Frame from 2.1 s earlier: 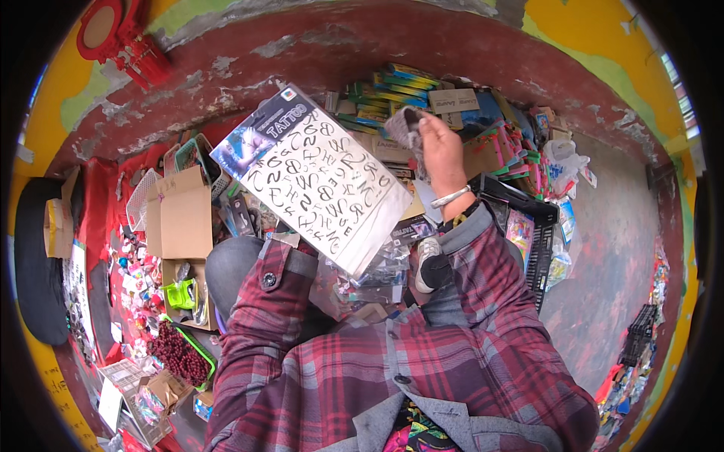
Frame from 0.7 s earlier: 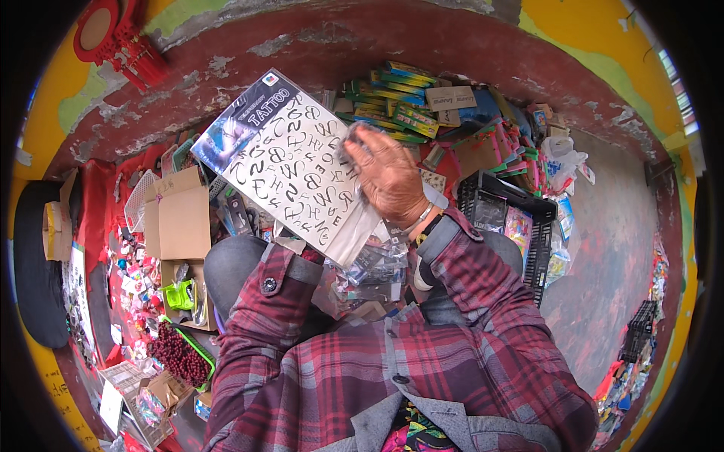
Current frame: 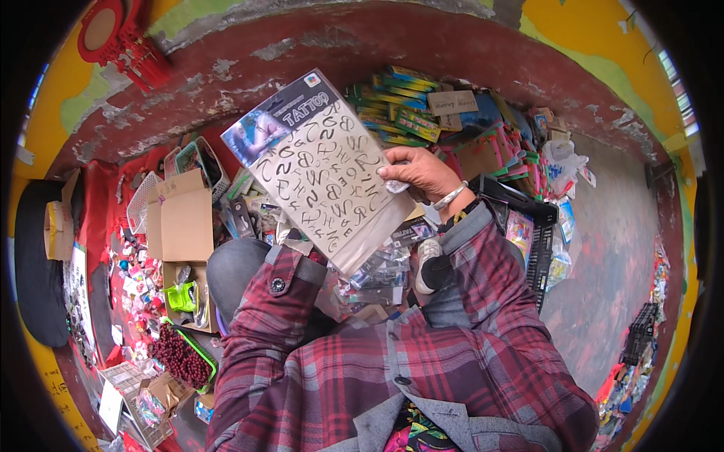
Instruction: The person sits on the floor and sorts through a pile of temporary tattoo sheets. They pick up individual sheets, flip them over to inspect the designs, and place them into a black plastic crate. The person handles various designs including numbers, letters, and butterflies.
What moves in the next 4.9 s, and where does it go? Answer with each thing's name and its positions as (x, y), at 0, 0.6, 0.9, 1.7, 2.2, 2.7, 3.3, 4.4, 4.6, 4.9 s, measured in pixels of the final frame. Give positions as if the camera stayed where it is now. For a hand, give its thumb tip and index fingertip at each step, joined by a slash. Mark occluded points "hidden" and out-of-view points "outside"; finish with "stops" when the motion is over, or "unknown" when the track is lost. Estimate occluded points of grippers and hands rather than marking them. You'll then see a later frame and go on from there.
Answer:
letter-design tattoo sheet: (319, 172) (325, 158) (317, 163) (381, 206) (377, 205) (377, 197) (381, 198) (364, 156) (373, 163) (348, 149)
grey wiping cloth: (396, 184) (382, 173) (361, 207) (381, 171) (365, 124) (358, 138) (347, 138) (421, 159) (418, 157) (391, 157)
left hand: (303, 168)/(339, 156) (299, 148)/(317, 134) (291, 151)/(306, 138) (353, 170)/(381, 155) (373, 213)/(393, 186) (354, 204)/(377, 178) (321, 158)/(357, 146) (295, 155)/(342, 146) (335, 174)/(357, 165) (341, 166)/(360, 156)
right hand: (383, 169)/(380, 167) (359, 206)/(361, 203) (369, 185)/(370, 178) (380, 147)/(380, 122) (377, 150)/(372, 128) (366, 163)/(358, 140) (351, 177)/(340, 152) (416, 130)/(409, 129) (420, 125)/(413, 125) (394, 139)/(399, 119)

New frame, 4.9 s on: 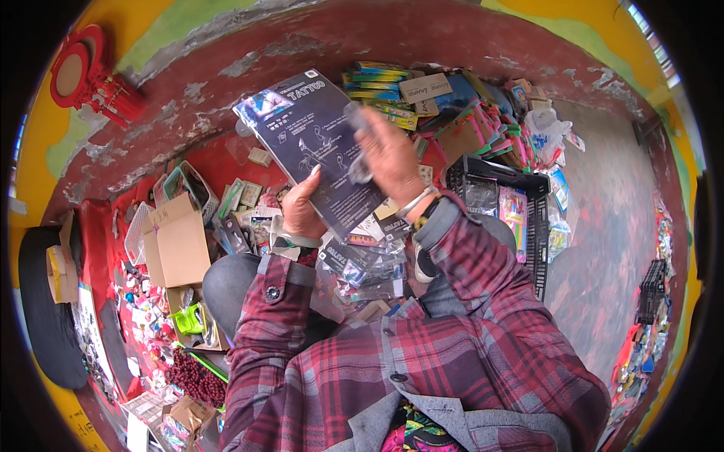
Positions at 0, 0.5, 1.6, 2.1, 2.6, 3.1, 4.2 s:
letter-design tattoo sheet: (317, 153) (310, 146) (279, 145) (296, 143) (335, 157) (315, 161) (349, 195)
grey wiping cloth: (360, 153) (325, 154) (406, 123) (305, 184) (361, 163) (306, 173) (356, 154)
left hand: (312, 170)/(330, 157) (277, 163)/(309, 145) (247, 162)/(268, 140) (267, 162)/(300, 144) (298, 163)/(340, 140) (280, 179)/(309, 156) (321, 179)/(346, 162)
right hand: (359, 135)/(362, 114) (332, 170)/(325, 143) (423, 98)/(420, 89) (311, 221)/(302, 194) (357, 140)/(354, 118) (317, 210)/(299, 188) (349, 141)/(346, 121)

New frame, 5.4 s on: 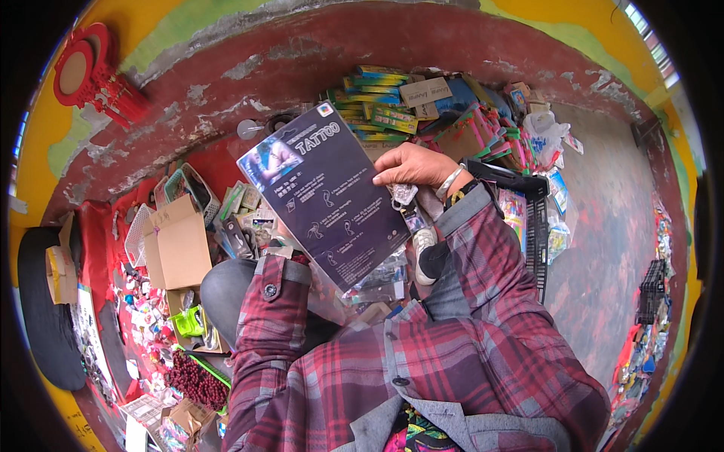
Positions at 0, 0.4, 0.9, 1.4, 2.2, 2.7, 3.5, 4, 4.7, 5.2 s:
letter-design tattoo sheet: (325, 198) (336, 149) (349, 153) (385, 174) (298, 177) (442, 124) (505, 232) (509, 227) (514, 207) (514, 207)
grey wiping cloth: (403, 194) (425, 215) (454, 245) (460, 282) (433, 288) (493, 262) (493, 275) (502, 262) (505, 173) (412, 193)
left hand: (273, 178)/(300, 161) (258, 174)/(290, 158) (294, 207)/(296, 161) (301, 219)/(320, 174) (236, 195)/(250, 168) (260, 193)/(284, 163) (290, 202)/(309, 193) (299, 208)/(315, 203) (295, 217)/(307, 224) (327, 258)/(325, 261)
right hand: (377, 179)/(376, 178) (410, 163)/(401, 151) (452, 190)/(437, 189) (439, 235)/(426, 225) (426, 233)/(403, 226) (511, 212)/(508, 207) (503, 272)/(505, 271) (514, 247)/(511, 257) (521, 151)/(507, 146) (413, 147)/(403, 151)

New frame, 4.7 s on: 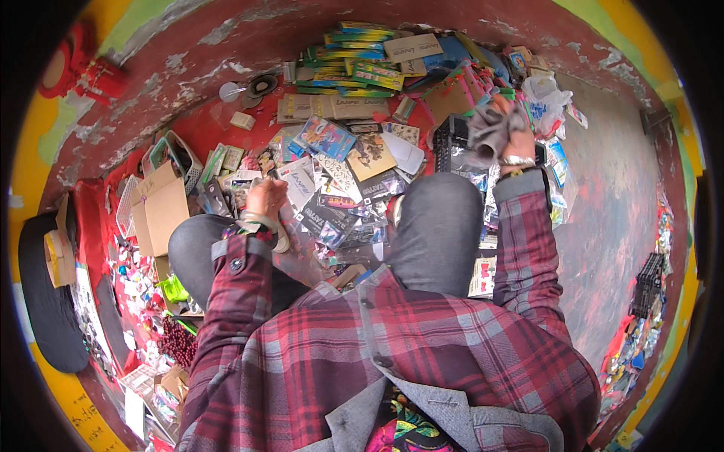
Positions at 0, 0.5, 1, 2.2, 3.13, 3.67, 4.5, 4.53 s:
grey wiping cloth: (490, 131) (377, 148) (378, 148) (381, 155) (396, 150) (382, 183) (328, 176) (329, 176)
butterfly tattoo sheet: (328, 221) (329, 223) (333, 216) (294, 114) (322, 144) (285, 160) (327, 182) (328, 182)
left hand: (267, 178)/(280, 184) (307, 219)/(305, 223) (313, 206)/(313, 209) (237, 157)/(240, 149) (218, 150)/(248, 147) (245, 156)/(244, 135) (309, 171)/(312, 140) (309, 172)/(313, 142)
right hand: (509, 108)/(493, 102) (377, 99)/(367, 103) (374, 100)/(365, 104) (371, 95)/(361, 105) (365, 116)/(351, 106) (356, 159)/(331, 153) (314, 139)/(309, 126) (315, 139)/(310, 128)

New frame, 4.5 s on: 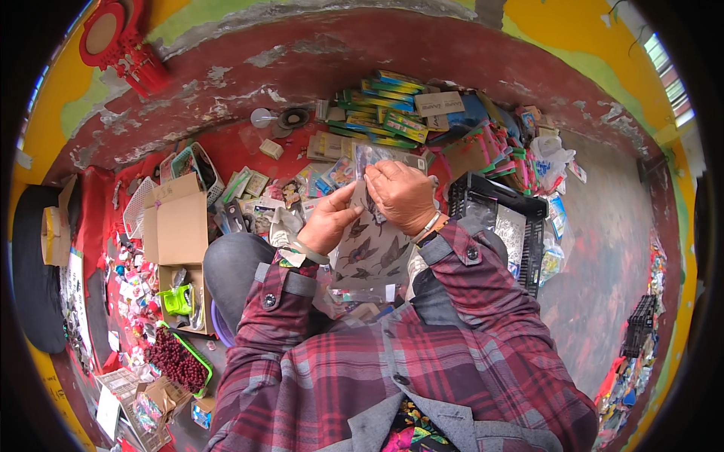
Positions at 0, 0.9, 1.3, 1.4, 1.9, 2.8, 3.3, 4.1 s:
grey wiping cloth: (381, 215) (432, 226) (427, 224) (425, 223) (436, 221) (433, 214) (429, 208) (434, 218)
butterfly tattoo sheet: (379, 220) (323, 174) (323, 175) (323, 172) (324, 174) (363, 206) (364, 183) (345, 155)
left hand: (360, 209)/(365, 181) (274, 179)/(269, 161) (276, 181)/(271, 162) (277, 181)/(270, 160) (281, 181)/(277, 154) (324, 194)/(331, 171) (327, 202)/(336, 183) (315, 190)/(326, 175)
right hand: (373, 180)/(371, 169) (403, 190)/(398, 197) (402, 194)/(398, 199) (403, 193)/(400, 199) (408, 192)/(400, 183) (414, 177)/(412, 180) (422, 172)/(409, 166) (419, 176)/(408, 169)

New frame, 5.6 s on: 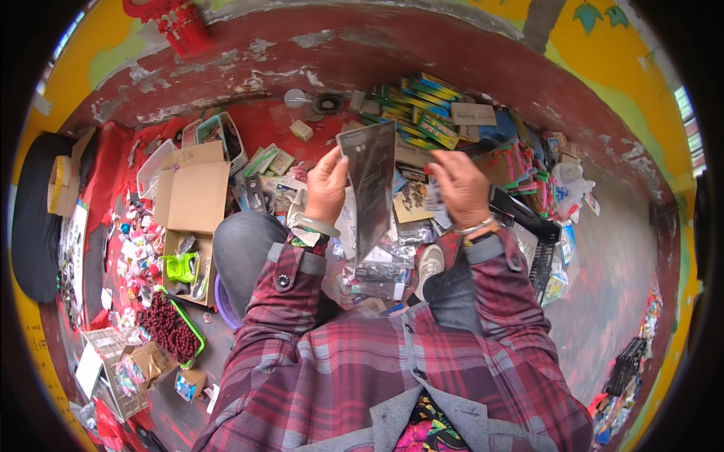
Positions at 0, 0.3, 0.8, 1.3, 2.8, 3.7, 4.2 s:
grey wiping cloth: (437, 201) (408, 209) (409, 222) hidden hidden (415, 215) (424, 210)
butterfly tattoo sheet: (370, 186) (401, 224) (385, 243) (380, 239) (394, 232) (399, 237) (395, 225)
left hand: (346, 159)/(350, 144) (388, 182)/(391, 168) (392, 195)/(399, 180) (395, 194)/(400, 176) (392, 187)/(396, 173) (386, 187)/(391, 174) (376, 183)/(379, 170)
right hand: (435, 167)/(437, 153) (403, 177)/(403, 161) (402, 186)/(405, 182) (408, 185)/(414, 183) (405, 186)/(407, 183) (411, 179)/(413, 177) (414, 180)/(421, 171)

